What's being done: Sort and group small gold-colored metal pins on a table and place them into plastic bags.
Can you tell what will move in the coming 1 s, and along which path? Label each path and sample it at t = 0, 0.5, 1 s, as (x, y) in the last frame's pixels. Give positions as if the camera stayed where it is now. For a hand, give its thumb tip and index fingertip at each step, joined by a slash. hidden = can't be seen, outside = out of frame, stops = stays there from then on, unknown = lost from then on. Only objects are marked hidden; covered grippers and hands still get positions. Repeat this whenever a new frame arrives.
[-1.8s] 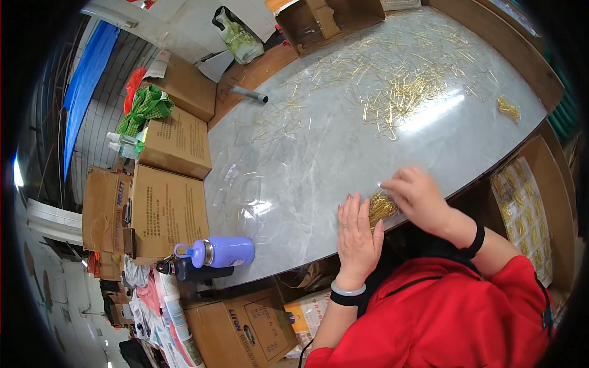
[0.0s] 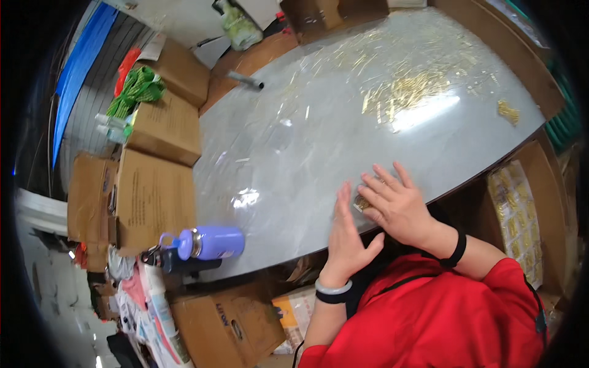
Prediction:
bundle of gold pins: (366, 202) (490, 129) hidden
right hand: (364, 215)/(365, 188) (482, 133)/(497, 119) (478, 104)/(490, 92)

